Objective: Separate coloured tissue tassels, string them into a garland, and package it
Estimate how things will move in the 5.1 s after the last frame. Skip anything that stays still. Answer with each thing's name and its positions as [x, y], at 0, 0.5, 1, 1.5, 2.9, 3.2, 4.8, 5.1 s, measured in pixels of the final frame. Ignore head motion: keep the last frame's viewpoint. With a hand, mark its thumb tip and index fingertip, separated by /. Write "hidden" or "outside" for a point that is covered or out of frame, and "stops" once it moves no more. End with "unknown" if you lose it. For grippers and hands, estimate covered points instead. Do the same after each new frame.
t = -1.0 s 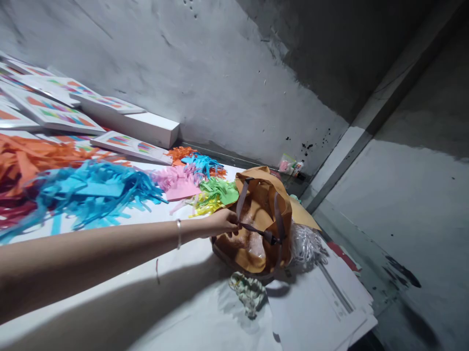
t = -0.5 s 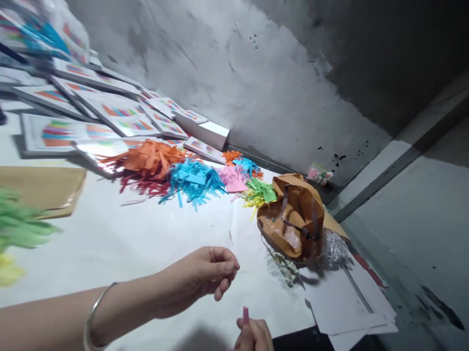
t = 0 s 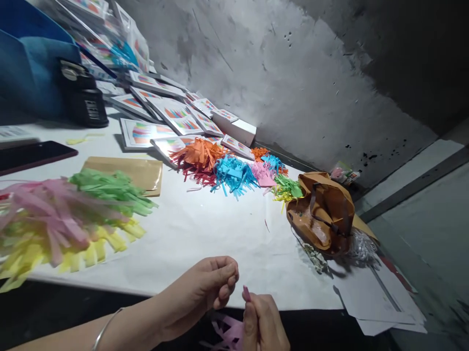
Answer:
pink tissue tassel: [229, 329] [213, 336] [205, 339] [203, 340] [197, 339] [197, 332] hidden [113, 157]
left hand: [242, 264]/[232, 280] [230, 270]/[222, 290] [229, 276]/[218, 294] [226, 293]/[217, 306] [204, 295]/[210, 304] [207, 293]/[210, 303] unknown
right hand: [250, 306]/[241, 294] [236, 305]/[228, 298] [231, 303]/[222, 303] [229, 306]/[218, 317] [222, 301]/[211, 305] [220, 302]/[210, 299] [253, 273]/[257, 259] [313, 259]/[313, 260]

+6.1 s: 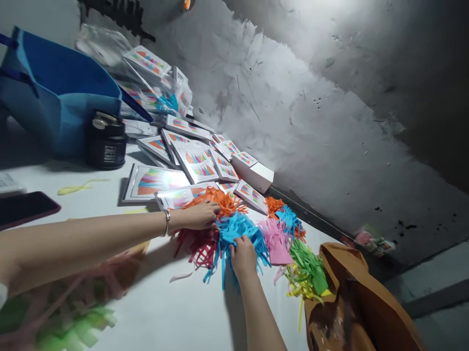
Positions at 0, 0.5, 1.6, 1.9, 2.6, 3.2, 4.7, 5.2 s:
blue tissue tassel: hidden hidden hidden hidden hidden hidden [300, 298] [290, 342]
stack of blue fringed tissue: [238, 239] [242, 243] [242, 243] [242, 243] [245, 244] [245, 247] [253, 204] [250, 229]
left hand: [216, 225]/[211, 226] [231, 244]/[236, 241] [235, 244]/[232, 247] [236, 247]/[236, 248] [241, 248]/[241, 250] [235, 242]/[237, 243] [253, 187]/[250, 186] outside/[296, 337]
right hand: [233, 244]/[232, 243] [251, 253]/[248, 255] [242, 252]/[235, 255] [244, 252]/[243, 255] [246, 255]/[245, 258] [250, 257]/[251, 259] [328, 339]/[320, 338] outside

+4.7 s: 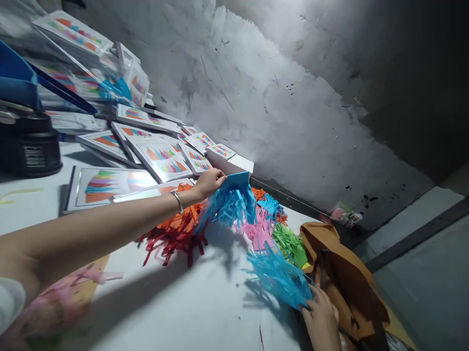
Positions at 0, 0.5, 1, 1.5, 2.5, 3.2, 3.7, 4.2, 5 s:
blue tissue tassel: [282, 278] [269, 319] outside outside outside outside outside outside outside
stack of blue fringed tissue: [232, 198] [231, 223] stops
left hand: [229, 181]/[225, 180] outside/[274, 313] outside outside outside outside outside outside outside
right hand: [307, 306]/[300, 307] [282, 342]/[269, 339] outside outside outside outside outside outside outside

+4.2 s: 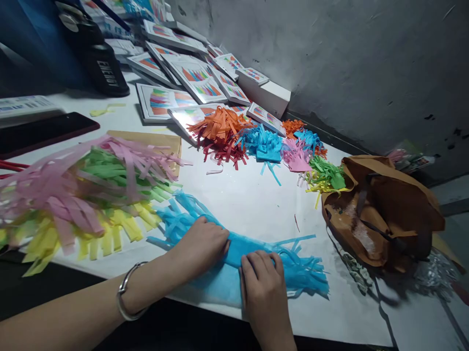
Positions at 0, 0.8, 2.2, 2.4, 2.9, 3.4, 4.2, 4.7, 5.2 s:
blue tissue tassel: [240, 250] [239, 256] [241, 269] [241, 267] [238, 265] [244, 273] [251, 272] [261, 267] outside
left hand: [226, 239]/[220, 249] [225, 253]/[218, 260] [224, 255]/[221, 260] [223, 254]/[222, 255] [228, 262]/[222, 267] [225, 259]/[225, 266] [240, 260]/[230, 267] [233, 274]/[233, 277] outside
right hand: [248, 270]/[240, 259] [256, 268]/[250, 276] [264, 282]/[256, 284] [266, 275]/[260, 279] [241, 274]/[234, 273] [262, 289]/[253, 284] [260, 277]/[254, 274] [308, 291]/[302, 283] outside

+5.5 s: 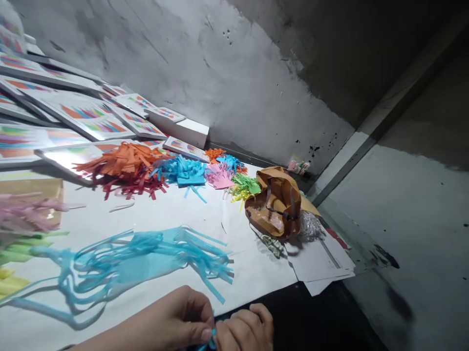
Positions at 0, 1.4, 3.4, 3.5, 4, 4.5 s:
blue tissue tassel: [210, 338] [208, 333] hidden hidden hidden [231, 278]
left hand: [221, 333]/[205, 336] [229, 311]/[209, 323] [261, 206]/[258, 207] [264, 208]/[263, 206] [264, 210]/[260, 212] [234, 254]/[228, 259]
right hand: [224, 330]/[214, 330] [228, 314]/[218, 311] unknown

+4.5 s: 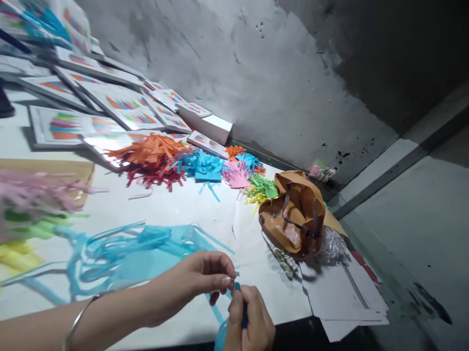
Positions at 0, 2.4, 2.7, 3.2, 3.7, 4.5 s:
blue tissue tassel: [233, 312] [28, 337] outside stops
blue tissue tassel: [150, 255] [150, 255] [168, 257] [171, 281] [172, 286] [169, 288]
left hand: [240, 282]/[233, 283] outside outside [146, 260]/[155, 256] [114, 332]/[136, 325] [124, 275]/[122, 283]

